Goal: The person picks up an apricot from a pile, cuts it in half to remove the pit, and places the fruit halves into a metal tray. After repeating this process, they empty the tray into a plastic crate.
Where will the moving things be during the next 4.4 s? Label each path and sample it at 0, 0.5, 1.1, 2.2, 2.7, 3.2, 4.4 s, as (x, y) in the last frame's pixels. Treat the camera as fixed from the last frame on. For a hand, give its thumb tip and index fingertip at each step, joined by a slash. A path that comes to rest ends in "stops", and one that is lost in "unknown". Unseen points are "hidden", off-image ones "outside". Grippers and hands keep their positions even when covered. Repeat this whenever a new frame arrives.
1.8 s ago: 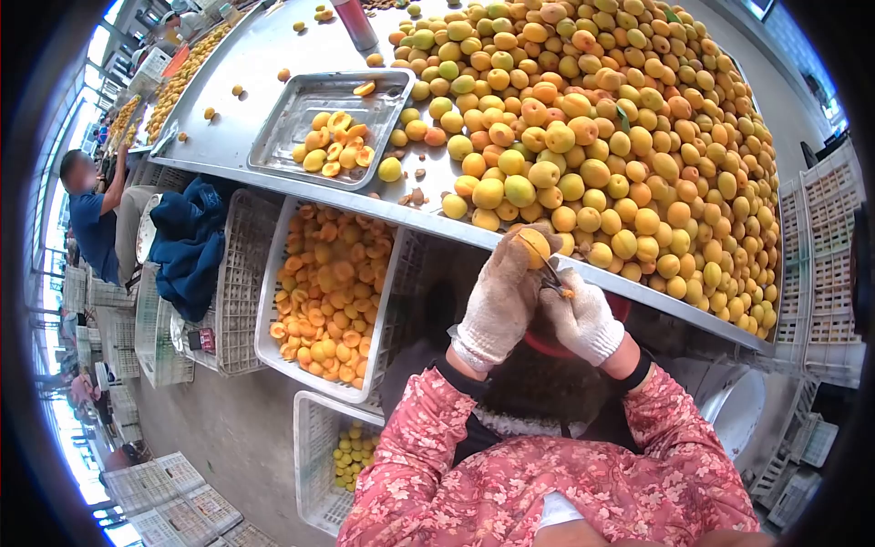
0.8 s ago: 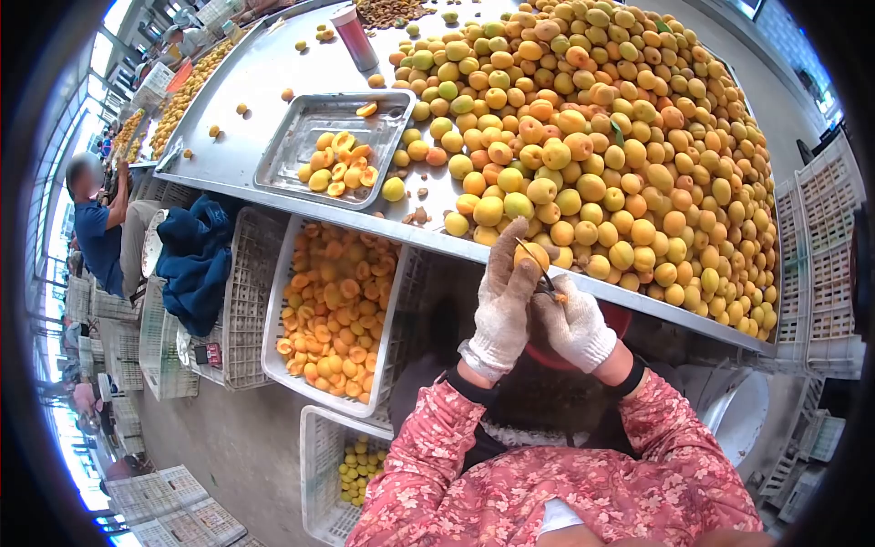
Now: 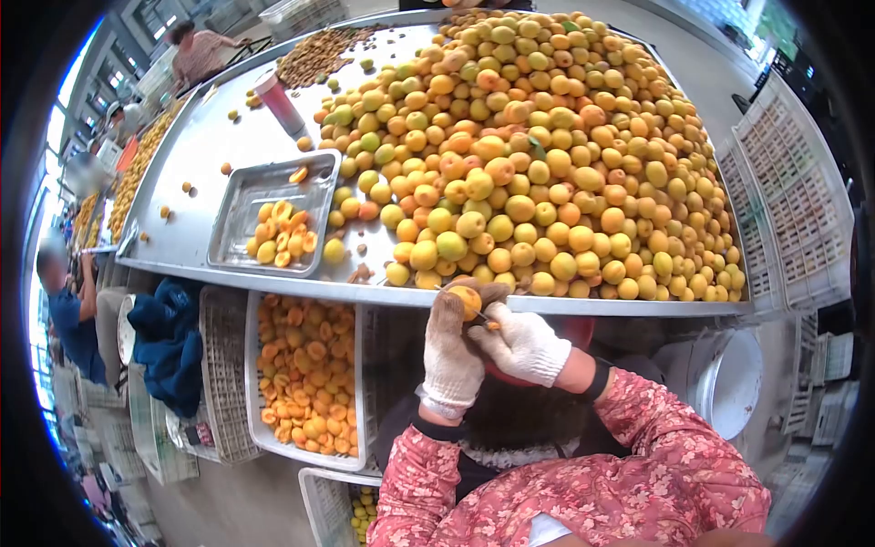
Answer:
curved pitting knife with red handle: (481, 317) (493, 316) (512, 316) (509, 311) (585, 246) (596, 256) (598, 236)
yellow-orange apricot: (463, 302) (489, 309) (501, 304) (477, 307) (485, 321) (513, 327) (559, 347)
left hand: (444, 297)/(476, 284) (493, 306)/(493, 289) (511, 314)/(499, 277) (477, 304)/(476, 284) (492, 322)/(484, 284) (523, 327)/(516, 295) (545, 349)/(550, 334)
right hand: (473, 337)/(484, 322) (494, 340)/(489, 346) (509, 335)/(511, 276) (501, 330)/(496, 309) (556, 237)/(544, 230) (558, 252)/(560, 232) (579, 226)/(572, 242)

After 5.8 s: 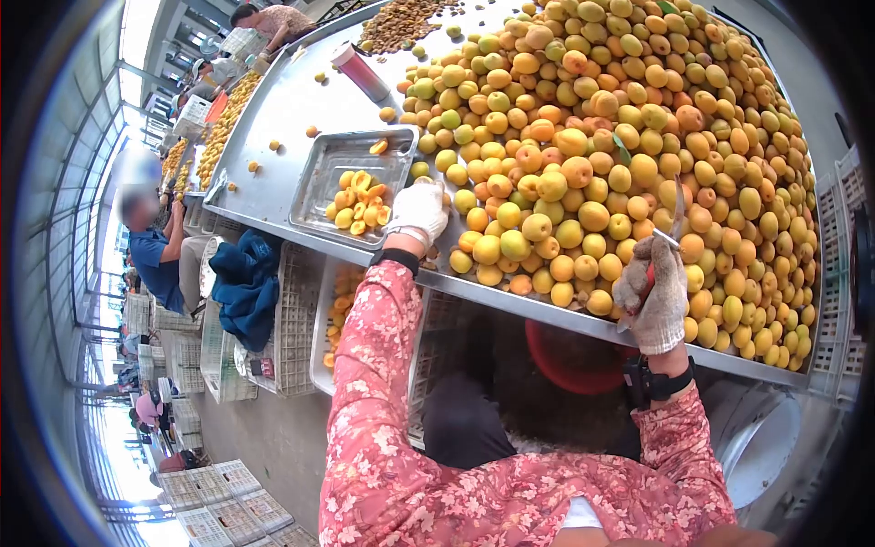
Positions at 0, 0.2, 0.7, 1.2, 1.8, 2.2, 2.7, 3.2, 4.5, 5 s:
curved pitting knife with red handle: (667, 239) (639, 253) (571, 300) (570, 315) (550, 327) (528, 330) (524, 332) (527, 327) (515, 323) (518, 326)
orange apricot: (446, 200) (453, 216) (549, 293) (538, 309) (530, 321) (505, 320) (500, 312) (501, 310) (489, 301) (491, 307)
left hand: (442, 205)/(436, 194) (461, 221)/(461, 210) (528, 288)/(552, 274) (528, 310)/(546, 297) (526, 326)/(533, 310) (483, 322)/(517, 309) (471, 316)/(504, 298) (488, 318)/(502, 287) (459, 306)/(490, 281) (453, 308)/(499, 287)
right hand: (661, 240)/(640, 251) (630, 257)/(614, 262) (561, 320)/(555, 307) (561, 331)/(558, 324) (532, 343)/(536, 336) (531, 335)/(525, 368) (516, 355)/(521, 344) (517, 351)/(517, 322) (508, 341)/(508, 332) (508, 346)/(511, 328)

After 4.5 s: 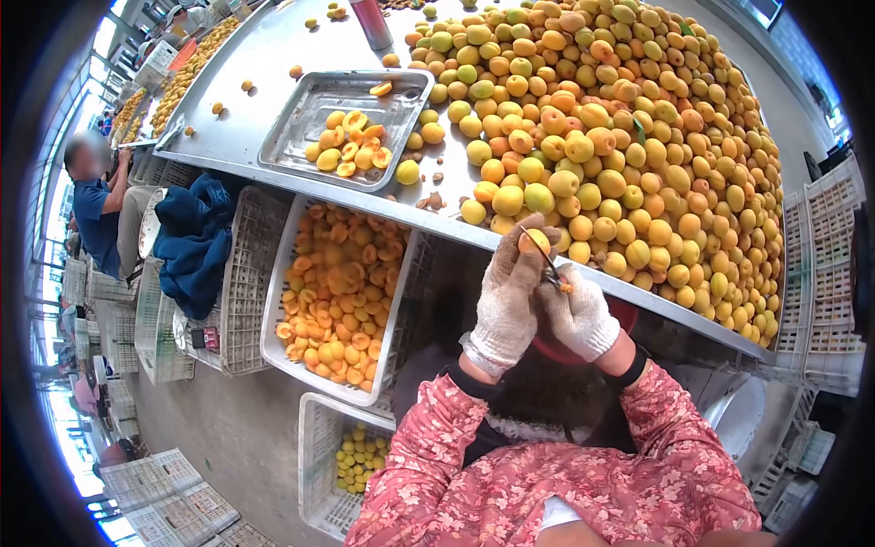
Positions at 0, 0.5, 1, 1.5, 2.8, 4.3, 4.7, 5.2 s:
curved pitting knife with red handle: (554, 272) (555, 276) (562, 276) (618, 242) (693, 230) (625, 287) (627, 283) (638, 255)
orange apricot: (535, 245) (538, 251) (536, 247) (584, 253) (589, 283) hidden (575, 343) hidden
left hand: (517, 241)/(539, 222) (513, 242)/(548, 230) (503, 236)/(555, 235) (571, 255)/(586, 232) (601, 289)/(598, 260) (609, 338)/(604, 333) (595, 330)/(594, 320) (455, 294)/(448, 285)
right hand: (545, 292)/(545, 282) (543, 298)/(545, 279) (554, 298)/(554, 280) (597, 255)/(597, 238) (660, 227)/(657, 219) (610, 307)/(613, 292) (613, 304)/(619, 276) (623, 275)/(626, 263)

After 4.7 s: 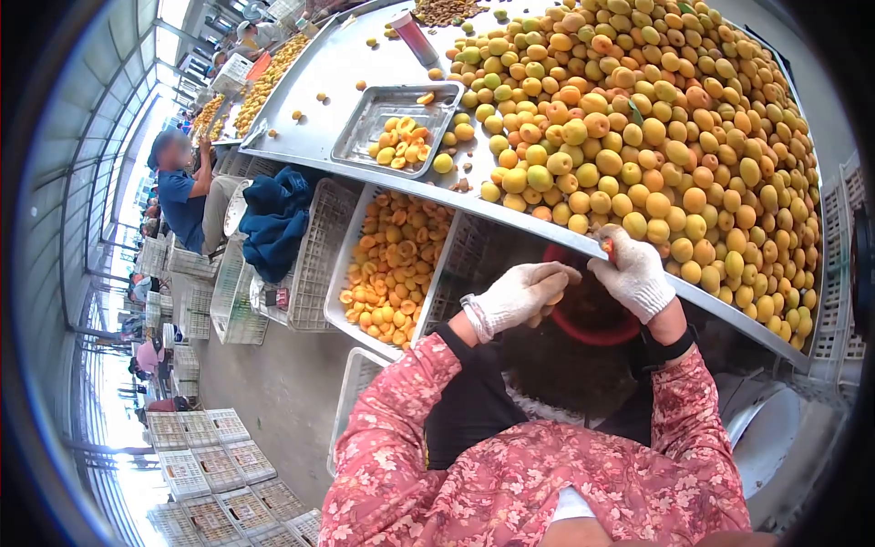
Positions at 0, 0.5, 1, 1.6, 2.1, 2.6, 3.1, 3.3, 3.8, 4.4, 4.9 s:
curved pitting knife with red handle: (607, 245) (616, 218) (599, 215) (604, 208) (595, 218) (581, 228) (577, 240) (577, 254) (570, 262) (579, 288) (563, 271)
yellow-green apricot: (443, 163) (443, 163) (474, 171) (531, 190) (567, 205) (558, 224) (555, 231) (554, 245) (550, 264) (545, 260) (534, 244)
left hand: (569, 282)/(577, 279) (458, 249)/(456, 243) (448, 161)/(445, 154) (528, 180)/(543, 183) (578, 220)/(576, 190) (565, 244)/(566, 210) (561, 246)/(566, 214) (556, 255)/(564, 229) (551, 269)/(562, 258) (535, 258)/(570, 249) (533, 249)/(556, 229)
right hand: (593, 263)/(600, 238) (599, 235)/(606, 226) (586, 224)/(595, 213) (593, 219)/(586, 219) (586, 231)/(584, 223) (574, 243)/(577, 234) (565, 254)/(572, 243) (563, 268)/(571, 258) (564, 266)/(556, 292) (568, 308)/(571, 312) (550, 286)/(556, 276)

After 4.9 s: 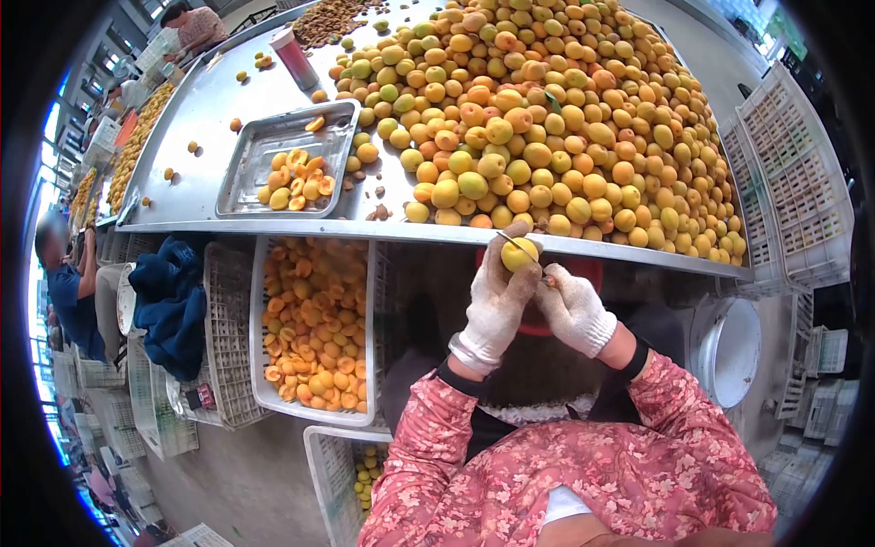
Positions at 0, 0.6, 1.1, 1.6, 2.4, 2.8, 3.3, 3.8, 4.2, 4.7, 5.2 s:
curved pitting knife with red handle: (541, 273) (525, 279) (522, 278) (524, 279) (517, 283) (539, 286) (547, 276) (549, 266) (581, 259) (567, 246) (615, 205)
yellow-green apricot: (518, 254) (506, 261) (502, 259) (508, 258) (508, 267) (527, 273) (526, 262) (526, 259) (525, 266) (525, 274) (527, 278)
left hand: (524, 259)/(528, 232) (485, 252)/(506, 232) (477, 250)/(514, 239) (477, 248)/(529, 250) (510, 255)/(514, 249) (533, 273)/(537, 247) (529, 280)/(527, 239) (505, 256)/(520, 236) (523, 274)/(525, 238) (541, 288)/(531, 242) (545, 289)/(534, 252)
right hand: (534, 293)/(534, 281) (515, 296)/(522, 288) (513, 294)/(517, 291) (513, 294)/(515, 285) (511, 298)/(510, 306) (531, 304)/(540, 287) (540, 286)/(539, 241) (538, 286)/(532, 263) (558, 276)/(553, 262) (540, 263)/(545, 255) (564, 202)/(574, 192)

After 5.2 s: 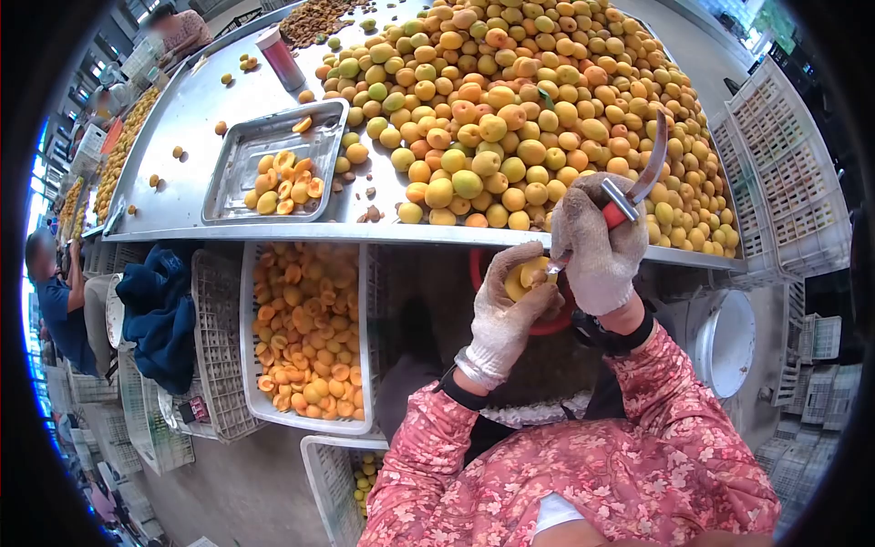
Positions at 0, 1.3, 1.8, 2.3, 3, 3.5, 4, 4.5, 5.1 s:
curved pitting knife with red handle: (622, 201) (614, 197) (620, 204) (617, 208) (610, 193) (628, 206) (640, 204) (626, 226) (599, 265)
yellow-green apricot: (529, 278) (519, 286) (515, 287) (518, 292) (527, 277) (545, 287) (552, 281) (558, 308) (538, 285)
left hand: (548, 288)/(535, 251) (541, 291)/(524, 263) (538, 291)/(509, 261) (543, 301)/(516, 264) (516, 275)/(514, 253) (542, 278)/(543, 257) (574, 293)/(565, 256) (576, 311)/(579, 282) (561, 295)/(562, 265)
right hand: (570, 198)/(579, 188) (571, 188)/(578, 191) (576, 190)/(583, 196) (576, 197)/(583, 203) (573, 190)/(578, 191) (603, 198)/(595, 208) (627, 187)/(611, 215) (618, 205)/(616, 245) (573, 277)/(563, 256)

